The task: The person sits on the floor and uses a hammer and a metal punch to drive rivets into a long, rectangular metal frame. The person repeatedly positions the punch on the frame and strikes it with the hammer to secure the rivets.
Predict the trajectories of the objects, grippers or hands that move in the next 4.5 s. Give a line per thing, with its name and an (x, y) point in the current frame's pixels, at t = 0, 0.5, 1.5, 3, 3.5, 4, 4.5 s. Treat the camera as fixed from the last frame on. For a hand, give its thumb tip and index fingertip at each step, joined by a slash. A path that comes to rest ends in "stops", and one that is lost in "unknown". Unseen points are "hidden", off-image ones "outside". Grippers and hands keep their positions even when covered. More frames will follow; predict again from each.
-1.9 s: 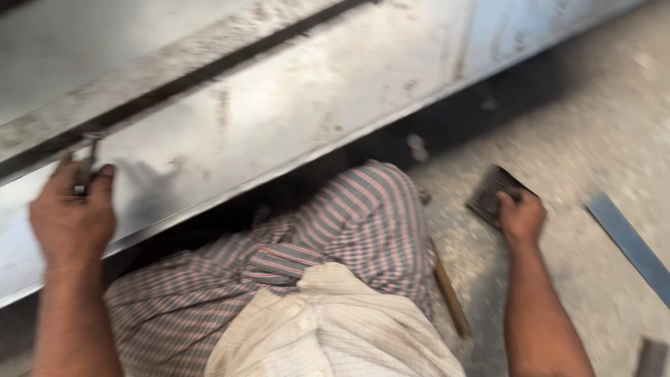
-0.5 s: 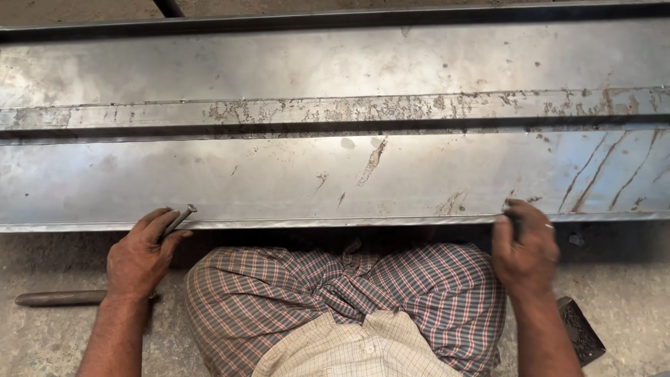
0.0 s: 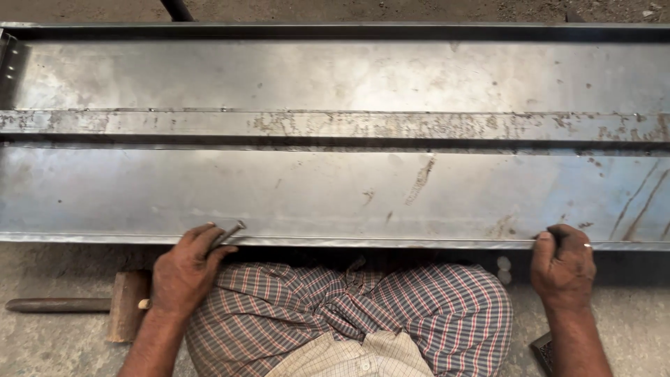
long rectangular sheet-metal frame: (393, 126) (421, 97) (421, 97) (455, 104) (460, 99) stops
metal punch with flared head: (223, 238) (277, 196) (391, 76) (352, 264) stops
left hand: (234, 250)/(219, 232) (282, 206)/(266, 197) (391, 88)/(384, 84) (330, 239)/(326, 246) (336, 236)/(330, 242) stops
right hand: (545, 236)/(551, 235) (620, 241)/(622, 240) (383, 253)/(392, 259) (400, 166)/(409, 150) (396, 163)/(407, 147) stops

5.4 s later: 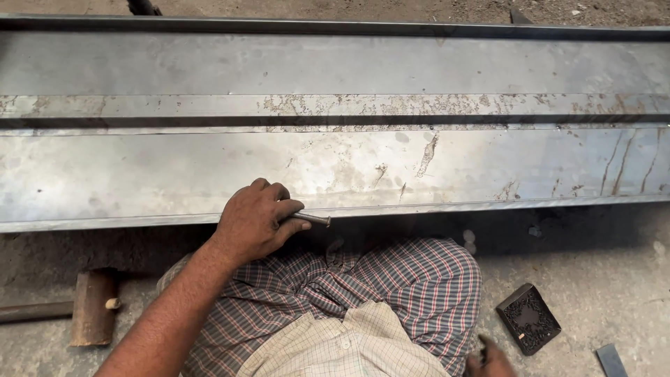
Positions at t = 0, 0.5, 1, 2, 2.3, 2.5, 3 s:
metal punch with flared head: (303, 217) (279, 88) (284, 64) (303, 57) (303, 58) stops
ball-peen hammer with bamboo handle: hidden (485, 359) (536, 258) (404, 160) (408, 160) (399, 171) (413, 161)
left hand: (308, 229)/(296, 210) (289, 109)/(303, 110) (302, 61)/(300, 52) (314, 67)/(314, 69) (314, 67)/(314, 70) (314, 66)/(314, 69) (318, 68)/(318, 75)
right hand: (466, 349)/(477, 333) (474, 353)/(489, 338) (508, 316)/(542, 292) (401, 223)/(414, 184) (408, 224)/(423, 187) (407, 226)/(426, 194) (397, 220)/(420, 202)

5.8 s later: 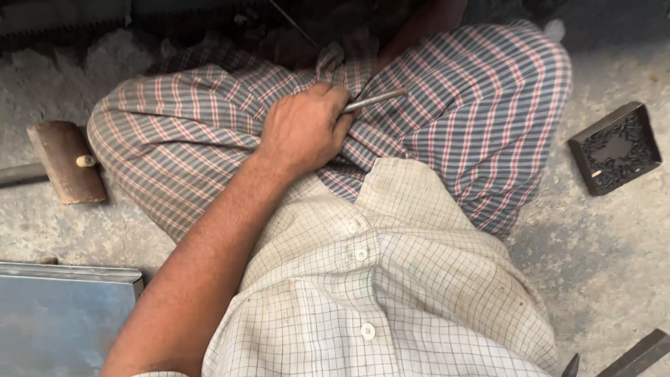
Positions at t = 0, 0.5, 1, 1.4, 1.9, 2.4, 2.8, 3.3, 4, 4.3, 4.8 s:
metal punch with flared head: (361, 105) (142, 31) (57, 26) (64, 36) (84, 45) (148, 118) outside outside outside outside outside
ball-peen hammer with bamboo handle: hidden (585, 34) outside outside outside outside outside outside outside outside outside
left hand: (354, 114)/(342, 108) (175, 25)/(200, 44) outside outside/(129, 10) (121, 6)/(147, 14) (174, 101)/(213, 114) outside outside outside outside outside

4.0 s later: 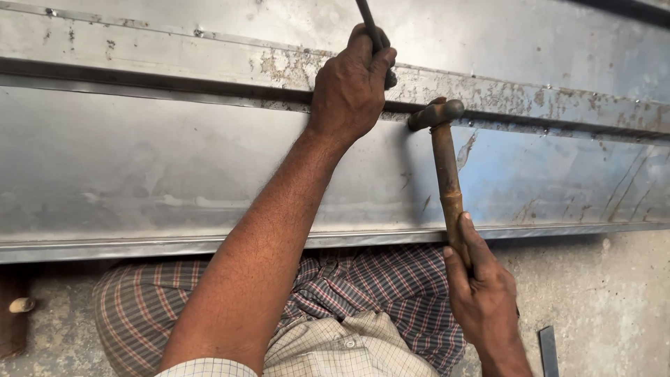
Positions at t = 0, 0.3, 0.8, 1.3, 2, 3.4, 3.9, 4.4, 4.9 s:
metal punch with flared head: (374, 35) (375, 37) (372, 40) (376, 37) (382, 42) (429, 99) (428, 101) (409, 60) (369, 40)
ball-peen hammer with bamboo handle: (450, 192) (451, 194) (468, 189) (450, 190) (469, 201) outside (664, 318) (571, 204) (508, 194)
left hand: (391, 51)/(387, 47) (388, 51)/(385, 49) (385, 48)/(380, 47) (391, 47)/(384, 50) (395, 54)/(392, 59) (431, 108)/(416, 111) (429, 105)/(418, 105) (416, 81)/(408, 83) (349, 55)/(344, 59)
right hand: (450, 255)/(466, 220) (452, 254)/(466, 220) (462, 253)/(482, 217) (456, 251)/(468, 217) (466, 259)/(483, 222) (571, 253)/(581, 238) (560, 248)/(579, 240) (527, 272)/(535, 268) (487, 231)/(510, 223)

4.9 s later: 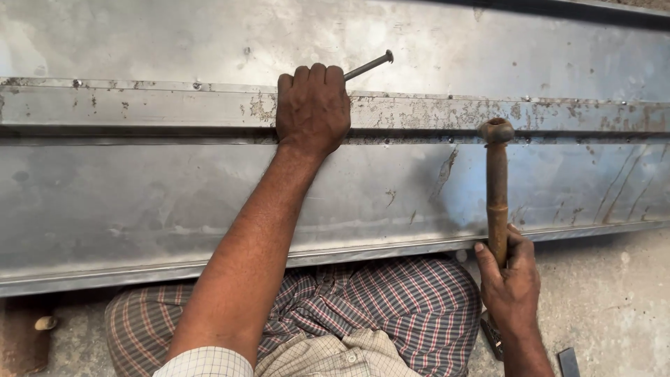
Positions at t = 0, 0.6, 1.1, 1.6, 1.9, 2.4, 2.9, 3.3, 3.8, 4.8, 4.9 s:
ball-peen hammer with bamboo handle: (498, 207) (493, 210) (459, 221) (429, 213) (462, 217) (516, 237) (463, 227) (430, 219) (432, 221) (479, 234) (410, 217)
right hand: (480, 244)/(503, 235) (476, 249)/(492, 240) (455, 294)/(485, 253) (432, 293)/(451, 258) (450, 307)/(473, 270) (463, 318)/(485, 286) (436, 295)/(446, 267) (444, 298)/(475, 264) (435, 306)/(449, 270) (424, 290)/(442, 254) (420, 295)/(439, 261)

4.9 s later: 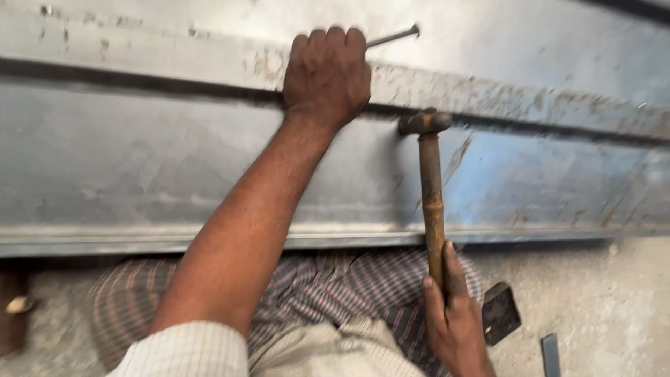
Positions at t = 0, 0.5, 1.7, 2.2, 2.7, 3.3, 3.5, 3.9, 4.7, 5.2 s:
long rectangular sheet-metal frame: (432, 92) (432, 92) (432, 92) (432, 92) (457, 113) (498, 119) (520, 130) (534, 110) stops
metal punch with flared head: (378, 42) (383, 44) hidden (210, 198) (158, 218) (269, 231) (284, 232) (356, 197) (469, 60) (450, 105)
ball-peen hammer with bamboo handle: (433, 205) (541, 248) outside outside outside outside outside outside outside hidden
left hand: (358, 53)/(355, 56) (357, 55)/(353, 61) (205, 215)/(210, 205) (215, 209)/(199, 197) (173, 242)/(145, 209) (274, 246)/(254, 220) (292, 253)/(263, 218) (351, 202)/(340, 189) (459, 66)/(443, 66) (439, 121)/(449, 107)
right hand: (432, 285)/(455, 252) (495, 324)/(517, 294) (497, 317)/(500, 311) (501, 318)/(502, 324) (516, 250)/(519, 247) (559, 241)/(558, 244) (573, 262)/(572, 262) (445, 285)/(443, 280) (395, 277)/(393, 268) (403, 269)/(396, 258)

